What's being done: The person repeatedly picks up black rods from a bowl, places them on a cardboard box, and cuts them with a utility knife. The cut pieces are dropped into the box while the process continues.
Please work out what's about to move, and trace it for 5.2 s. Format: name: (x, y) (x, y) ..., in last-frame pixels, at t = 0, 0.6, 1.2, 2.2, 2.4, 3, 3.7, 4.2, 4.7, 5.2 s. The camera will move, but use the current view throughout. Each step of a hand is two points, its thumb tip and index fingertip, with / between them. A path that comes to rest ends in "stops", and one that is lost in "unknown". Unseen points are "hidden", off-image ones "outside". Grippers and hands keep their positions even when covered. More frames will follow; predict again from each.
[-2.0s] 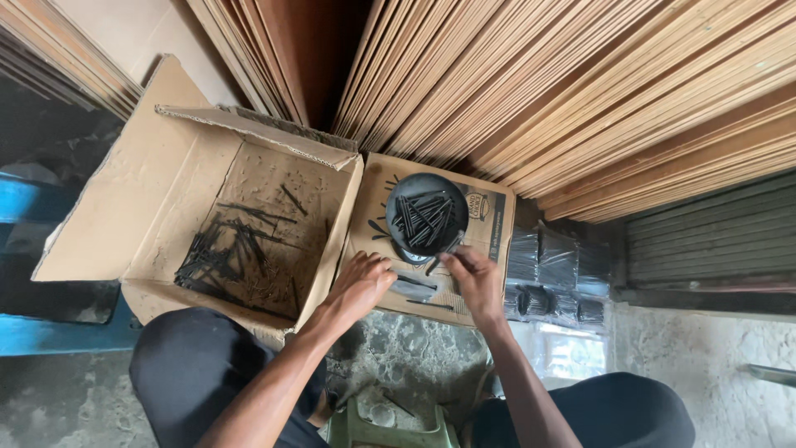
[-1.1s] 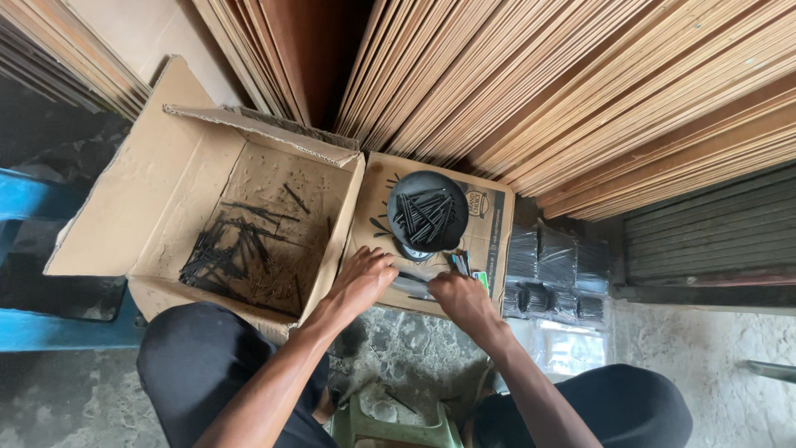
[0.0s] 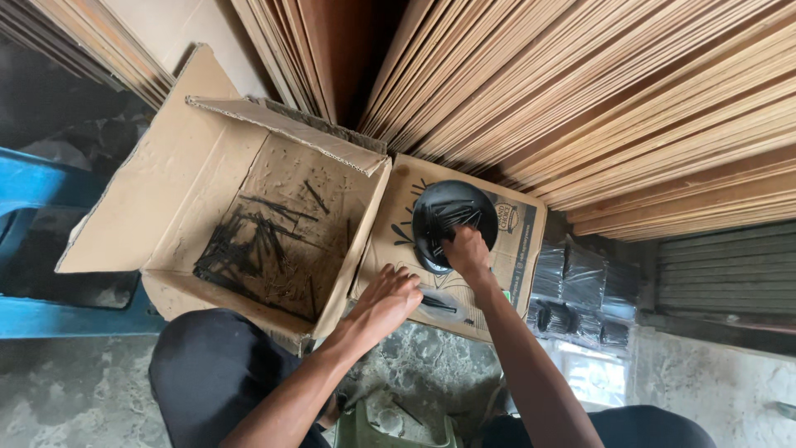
black rod: hidden hidden (470, 229) (432, 301) (432, 302) (424, 299) hidden hidden hidden hidden
right hand: (443, 242)/(450, 237) (446, 223)/(451, 221) (461, 235)/(464, 226) (443, 307)/(446, 317) (441, 309)/(443, 316) (436, 312)/(434, 312) (443, 310)/(434, 309) (457, 323)/(450, 321) (459, 245)/(450, 238) (448, 247)/(438, 243)

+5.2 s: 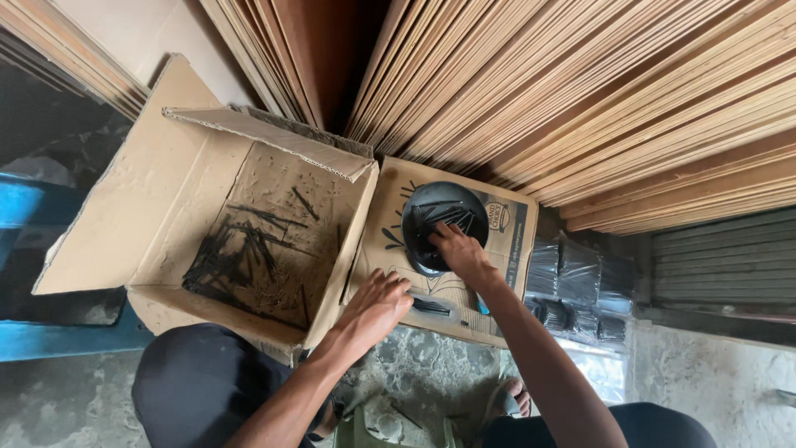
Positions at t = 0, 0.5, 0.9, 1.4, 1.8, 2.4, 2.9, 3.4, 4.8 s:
black rod: hidden hidden hidden hidden hidden (478, 262) (423, 300) hidden hidden
right hand: (439, 247)/(428, 243) (450, 232)/(460, 223) (454, 241)/(452, 220) (442, 251)/(435, 249) (437, 242)/(434, 243) (461, 262)/(468, 255) (434, 306)/(432, 306) (421, 324)/(444, 315) (416, 240)/(427, 239)

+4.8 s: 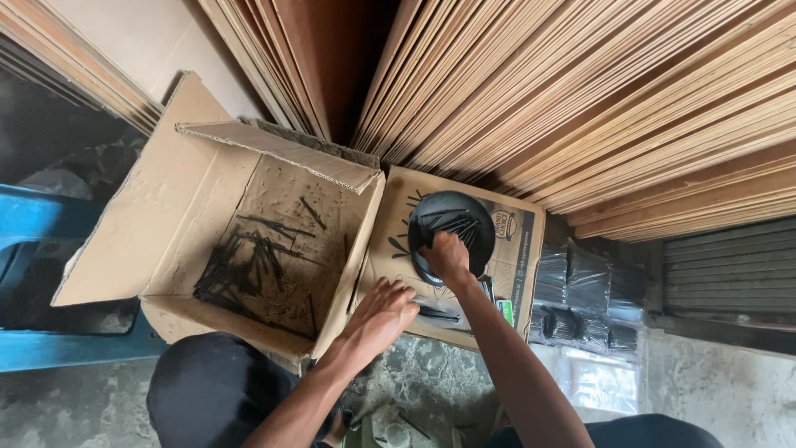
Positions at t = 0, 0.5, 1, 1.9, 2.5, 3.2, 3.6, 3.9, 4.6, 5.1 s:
black rod: hidden hidden (471, 276) (427, 307) (429, 310) hidden hidden hidden hidden hidden
right hand: (422, 250)/(434, 249) (448, 244)/(456, 256) (471, 267)/(465, 267) (451, 316)/(448, 320) (448, 322)/(449, 328) (477, 270)/(479, 265) (459, 251)/(468, 251) (456, 251)/(463, 258) (478, 246)/(473, 244) (461, 253)/(453, 250)

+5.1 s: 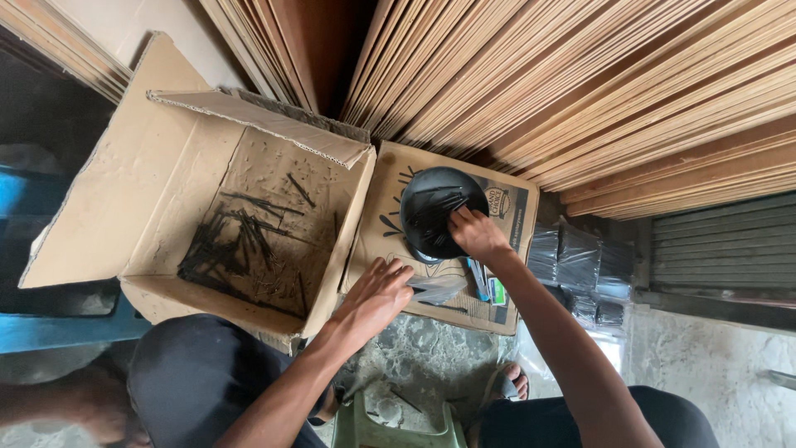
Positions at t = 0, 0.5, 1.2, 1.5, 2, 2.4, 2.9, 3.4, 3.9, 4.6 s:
clear plastic bag of black rods: (435, 289) (437, 288) (435, 289) (434, 291) (433, 297) (426, 299) (421, 299) (428, 303) (430, 303) (432, 296)
black rod: hidden hidden hidden hidden (451, 273) (440, 289) (424, 291) hidden hidden hidden
right hand: (454, 230)/(446, 227) (452, 230)/(444, 226) (452, 232)/(445, 228) (446, 233)/(444, 229) (452, 278)/(455, 264) (444, 296)/(436, 288) (440, 296)/(441, 298) (452, 312)/(453, 317) (454, 316)/(448, 319) (440, 226)/(434, 225)

